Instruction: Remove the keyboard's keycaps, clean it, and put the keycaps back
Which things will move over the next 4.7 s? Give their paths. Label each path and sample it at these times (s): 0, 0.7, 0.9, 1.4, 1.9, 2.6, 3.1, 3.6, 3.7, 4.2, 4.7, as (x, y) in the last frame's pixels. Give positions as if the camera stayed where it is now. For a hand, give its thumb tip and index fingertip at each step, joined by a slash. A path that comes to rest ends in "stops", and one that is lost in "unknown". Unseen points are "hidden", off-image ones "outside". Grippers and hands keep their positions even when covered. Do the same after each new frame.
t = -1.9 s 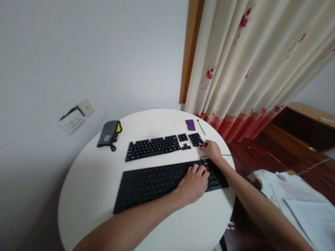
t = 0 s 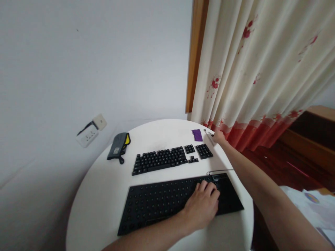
gray and yellow cleaning cloth: (119, 145) (119, 145) (119, 143) (104, 148) (151, 179) (156, 218) (152, 226) (225, 189) (218, 188) (227, 197) (184, 221)
left hand: (219, 203)/(219, 197) (151, 149)/(155, 145) (125, 147)/(126, 143) (98, 154)/(98, 147) (119, 232)/(130, 217) (120, 234)/(128, 214) outside/(130, 241) outside/(137, 244) outside/(139, 238) outside/(138, 204) outside/(136, 205)
right hand: (212, 137)/(214, 135) (218, 138)/(215, 139) (215, 149)/(212, 150) (160, 191)/(157, 191) (153, 172)/(155, 165) (167, 225)/(145, 224) (137, 234)/(124, 224) (235, 194)/(222, 176) (224, 196)/(210, 176) (241, 206)/(223, 188) (172, 230)/(160, 205)

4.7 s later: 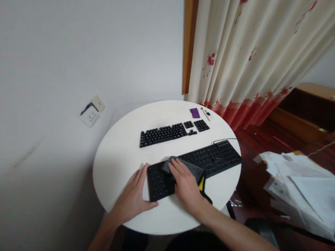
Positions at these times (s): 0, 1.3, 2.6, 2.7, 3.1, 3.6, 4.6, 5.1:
gray and yellow cleaning cloth: (187, 172) (218, 165) (249, 153) (232, 158) (210, 162) (183, 171) (226, 153) (197, 164)
left hand: (154, 199)/(147, 165) (155, 198)/(147, 164) (154, 198)/(146, 164) (154, 199)/(145, 164) (156, 201)/(147, 165) (158, 205)/(147, 165) unknown
right hand: (178, 179)/(167, 164) (230, 175)/(215, 162) (255, 161)/(246, 148) (248, 163)/(235, 150) (220, 172)/(210, 157) (196, 173)/(182, 164) (239, 152)/(234, 143) (212, 170)/(200, 161)

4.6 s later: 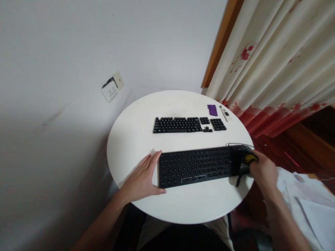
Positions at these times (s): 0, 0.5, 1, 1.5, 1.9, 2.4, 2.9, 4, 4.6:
gray and yellow cleaning cloth: (243, 160) (212, 163) (210, 163) (199, 165) (173, 182) (237, 170) (217, 178) (216, 161) (210, 161)
right hand: (256, 162)/(251, 150) (225, 173)/(213, 161) (212, 172)/(207, 156) (205, 176)/(193, 158) (170, 194)/(153, 182) (247, 177)/(234, 166) (219, 188)/(203, 176) (222, 168)/(207, 156) (213, 169)/(200, 155)

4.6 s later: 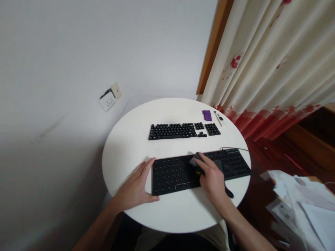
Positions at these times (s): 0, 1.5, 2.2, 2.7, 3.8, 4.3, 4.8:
gray and yellow cleaning cloth: (203, 166) (174, 174) (248, 160) (218, 101) (186, 108) stops
small black keycap: hidden hidden hidden hidden (154, 137) (153, 140) (156, 146)
left hand: (155, 195)/(153, 159) (157, 201)/(152, 159) (152, 196)/(152, 159) (148, 196)/(150, 161) (144, 143)/(148, 138) (147, 144)/(150, 141) (148, 145)/(148, 143)
right hand: (206, 175)/(194, 160) (169, 183)/(153, 176) (250, 160)/(248, 156) (216, 97)/(217, 100) (158, 137)/(155, 135) (156, 142)/(154, 143) (158, 148)/(155, 149)

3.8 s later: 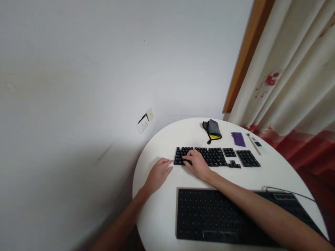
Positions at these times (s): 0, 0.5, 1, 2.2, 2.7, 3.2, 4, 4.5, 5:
small black keycap: (176, 162) (176, 166) (175, 172) outside outside stops
small black keycap: (181, 162) (180, 166) (183, 176) outside outside stops
small black keycap: hidden hidden hidden (186, 171) (186, 171) (184, 165) (197, 233) (197, 233) hidden
long black spacebar keycap: (196, 165) (196, 165) (196, 165) (196, 165) (196, 165) (193, 164) (218, 213) (219, 227) (217, 232)
left hand: (172, 168)/(175, 162) (174, 169)/(177, 165) (175, 172)/(176, 169) (182, 238)/(189, 239) (176, 207)/(181, 204) (186, 167)/(187, 163) (199, 231)/(204, 232) (198, 235)/(204, 235) (210, 235)/(214, 224)
right hand: (185, 163)/(182, 160) (182, 167)/(181, 168) (185, 176)/(182, 176) (191, 241)/(188, 244) (195, 220)/(188, 212) (200, 167)/(200, 168) (225, 215)/(219, 212) (232, 234)/(226, 231) (225, 233)/(220, 232)

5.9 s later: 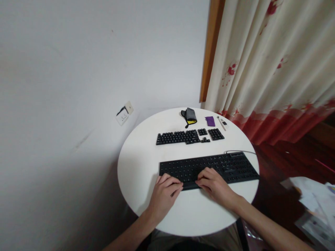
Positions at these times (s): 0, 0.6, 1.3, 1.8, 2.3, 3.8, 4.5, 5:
long black spacebar keycap: (190, 185) (192, 183) (180, 178) stops
small black keycap: (187, 143) (187, 143) (187, 143) (187, 142) (188, 142) (194, 183) stops
small black keycap: (191, 142) (191, 142) (191, 142) (191, 147) (196, 150) (199, 183) stops
left hand: (182, 187)/(185, 188) (181, 191)/(186, 187) (182, 145)/(184, 143) (188, 145)/(188, 147) (189, 144)/(189, 144) (197, 186)/(199, 185) (196, 141)/(196, 139) (194, 145)/(194, 148)
right hand: (201, 184)/(196, 187) (206, 188)/(198, 182) (196, 147)/(193, 143) (192, 146)/(193, 148) (197, 151)/(197, 150) (203, 184)/(200, 184) (202, 141)/(200, 140) (198, 146)/(198, 148)

